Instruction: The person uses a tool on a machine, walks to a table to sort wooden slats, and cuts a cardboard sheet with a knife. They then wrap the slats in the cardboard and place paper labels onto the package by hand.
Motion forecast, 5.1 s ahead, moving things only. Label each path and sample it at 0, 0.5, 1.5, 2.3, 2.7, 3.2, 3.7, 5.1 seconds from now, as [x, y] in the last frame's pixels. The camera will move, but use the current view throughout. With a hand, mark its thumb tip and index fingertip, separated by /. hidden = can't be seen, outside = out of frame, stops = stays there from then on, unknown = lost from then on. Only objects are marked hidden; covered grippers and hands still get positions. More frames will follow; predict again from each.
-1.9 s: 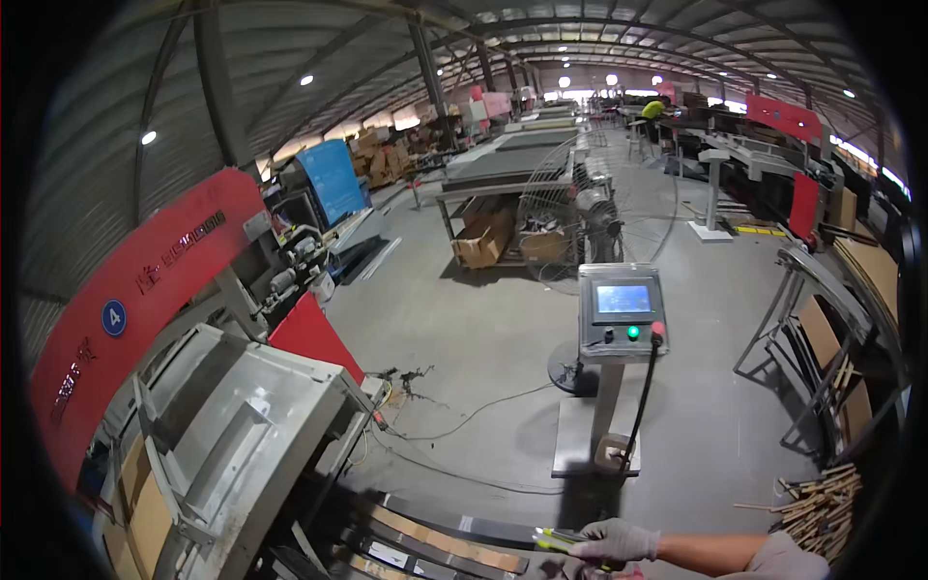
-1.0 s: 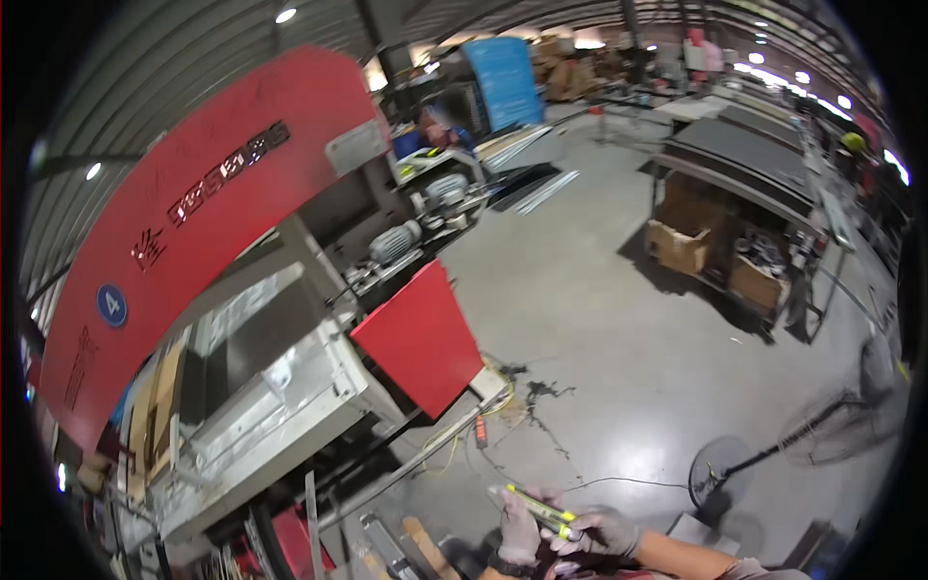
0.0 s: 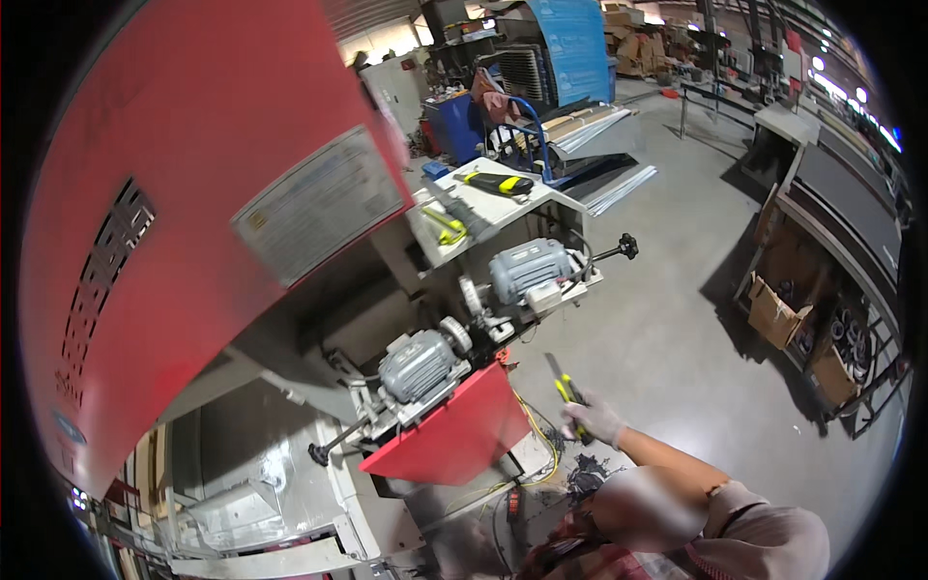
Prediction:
yellow and black utility knife: [570, 399] [475, 356] [467, 360] [585, 415] [439, 318] [451, 283] [451, 279] [461, 332]
left hand: [460, 528]/[451, 521] [534, 527]/[533, 519] [433, 452]/[404, 453] [499, 544]/[509, 547] [474, 542]/[475, 546] [498, 487]/[497, 485] [430, 473]/[406, 468] [362, 515]/[326, 538]
right hand: [566, 406]/[562, 405] [483, 376]/[487, 374] [483, 379]/[484, 379] [579, 416]/[572, 419] [454, 339]/[465, 324] [463, 317]/[471, 296] [463, 310]/[475, 291] [490, 346]/[493, 343]

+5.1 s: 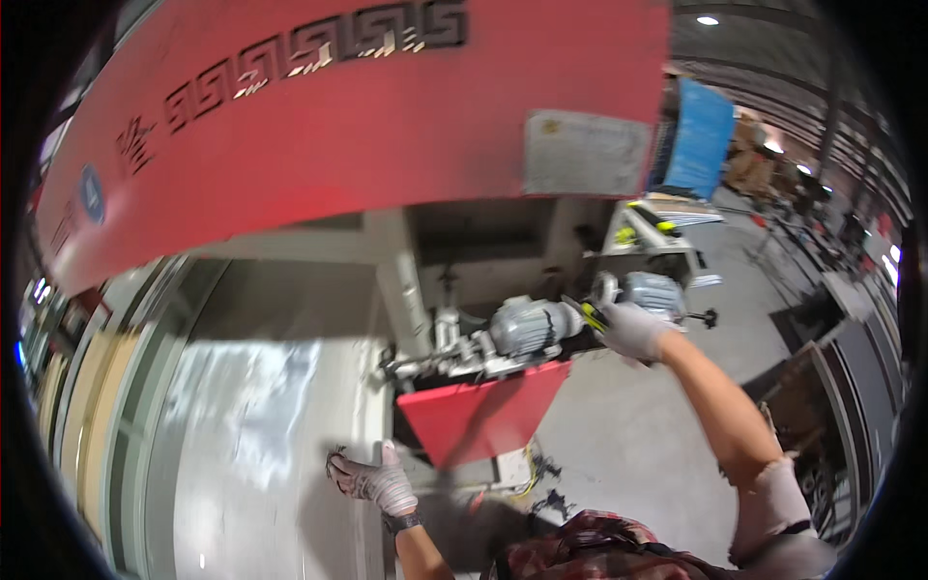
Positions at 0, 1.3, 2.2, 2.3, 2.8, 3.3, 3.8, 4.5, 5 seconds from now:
yellow and black utility knife: [590, 315] [652, 423] [640, 407] [645, 413] [731, 571] outside hidden hidden hidden
left hand: [381, 447]/[329, 456] [595, 567]/[579, 567] [710, 558]/[715, 557] [713, 552]/[712, 552] [772, 553]/[768, 554] [797, 573]/[793, 573] unknown
right hand: [611, 336]/[609, 336] [656, 425]/[652, 426] [647, 406]/[649, 403] [654, 406]/[657, 403] [738, 554]/[733, 559] outside unknown

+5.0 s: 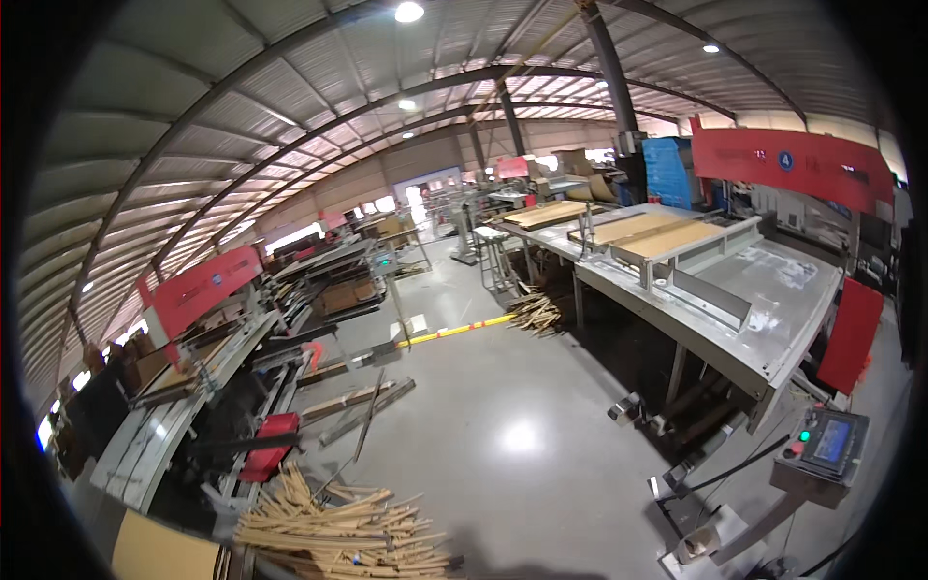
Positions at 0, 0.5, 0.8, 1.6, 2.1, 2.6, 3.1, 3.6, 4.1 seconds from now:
yellow and black utility knife: hidden [565, 453] hidden hidden hidden [500, 242] hidden hidden hidden
left hand: outside [500, 464]/[502, 460] [483, 405]/[489, 406] [465, 308]/[466, 311] [459, 279]/[461, 284] [461, 257]/[462, 260] [503, 234]/[506, 232] [521, 234]/[522, 236] [522, 233]/[522, 235]
right hand: outside [558, 462]/[559, 456] [492, 388]/[493, 388] [465, 300]/[463, 302] [475, 273]/[476, 274] [499, 244]/[501, 245] [555, 231]/[560, 236] [567, 225]/[576, 229] [567, 224]/[575, 228]

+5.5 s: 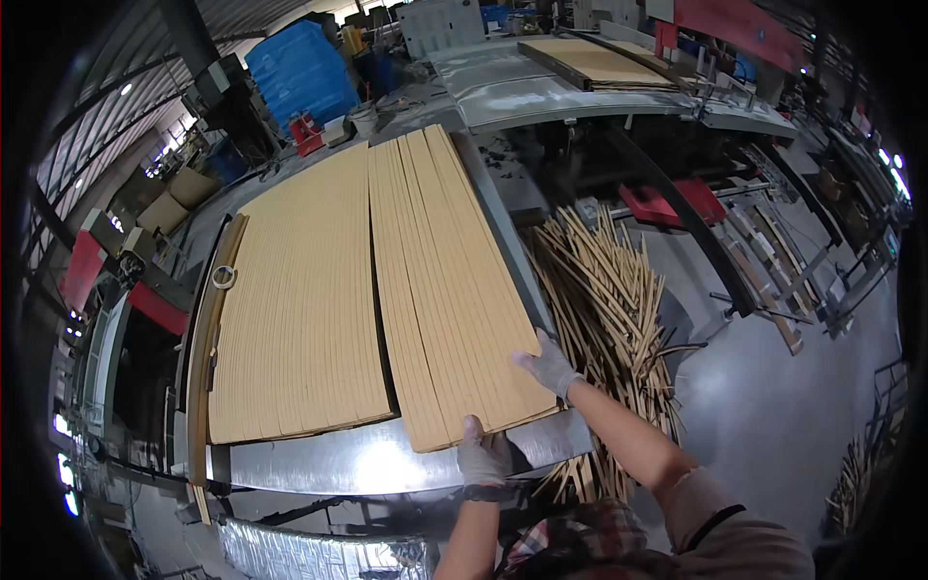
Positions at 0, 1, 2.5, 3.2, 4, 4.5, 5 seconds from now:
bundle of tan wooden slats: [483, 275] [459, 279] [508, 407] [523, 406] [526, 418] [531, 403] [518, 383]
bundle of tan wooden slats: [420, 290] [401, 294] [412, 308] stops
left hand: [463, 426]/[478, 421] [449, 420]/[462, 424] [546, 548]/[518, 519] [532, 498]/[503, 476] [534, 510]/[503, 481] [496, 489]/[473, 469] [536, 579]/[519, 566]
right hand: [512, 356]/[531, 332] [489, 377]/[506, 331] [579, 538]/[575, 504] [547, 506]/[575, 457] [554, 512]/[564, 467] [540, 436]/[562, 398] [564, 528]/[567, 486]

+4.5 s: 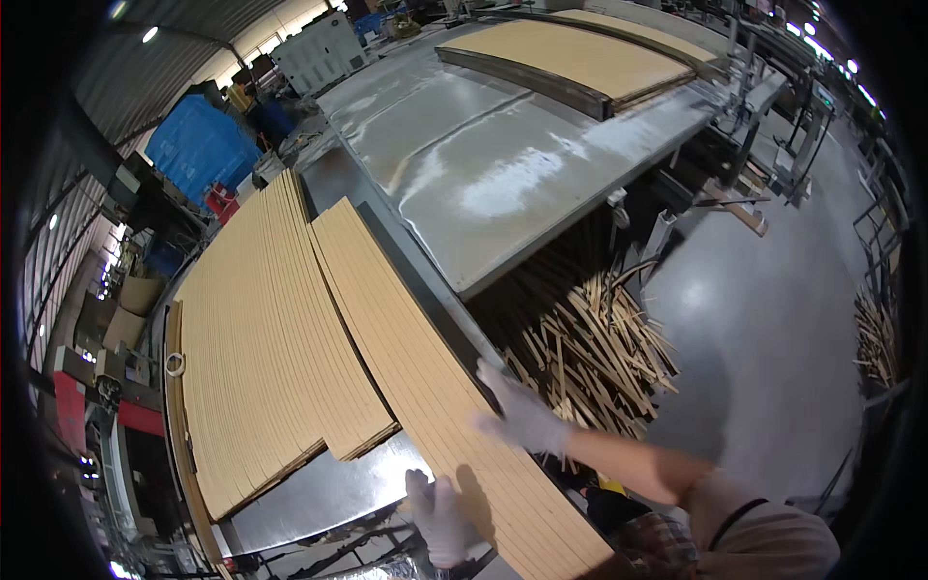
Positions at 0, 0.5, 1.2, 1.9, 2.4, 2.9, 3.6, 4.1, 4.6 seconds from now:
bundle of tan wooden slats: [428, 384] [398, 369] [374, 290] [390, 323] [393, 320] [357, 322] [345, 289] stops
bundle of tan wooden slats: [319, 326] [319, 326] [308, 309] [325, 347] [322, 350] [320, 350] [335, 367] [344, 405] [355, 397]
left hand: [452, 485]/[424, 470] [547, 566]/[528, 555] [359, 433]/[350, 448] [403, 495]/[393, 489] [387, 477]/[379, 468] [384, 481]/[370, 469] [408, 501]/[401, 493] [405, 517]/[387, 501] [402, 508]/[396, 510]
right hand: [472, 416]/[490, 367] [539, 508]/[531, 460] [406, 321]/[426, 299] [467, 391]/[470, 356] [447, 375]/[463, 325] [517, 510]/[491, 484] [462, 500]/[466, 479] [451, 511]/[452, 475] [430, 464]/[443, 453]

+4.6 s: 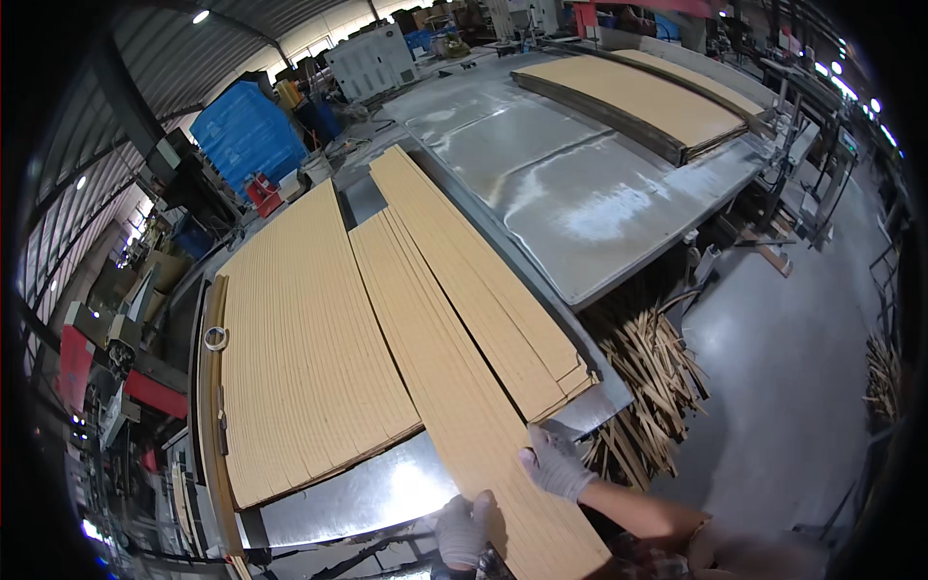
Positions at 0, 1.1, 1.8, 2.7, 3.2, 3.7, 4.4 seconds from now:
bundle of tan wooden slats: [478, 275] [478, 275] [448, 264] [465, 253] [467, 253] [441, 252] [441, 252]
bundle of tan wooden slats: [447, 384] [412, 326] [400, 311] [423, 290] stops
left hand: [485, 499]/[476, 501] [459, 446]/[443, 447] [499, 487]/[513, 491] [514, 560]/[535, 537] outside outside [238, 526]/[222, 511]
right hand: [525, 451]/[535, 442] [503, 431]/[518, 426] [462, 258]/[469, 245] [538, 303]/[542, 311] [558, 306]/[552, 319] [442, 357]/[427, 318] [283, 538]/[284, 525]

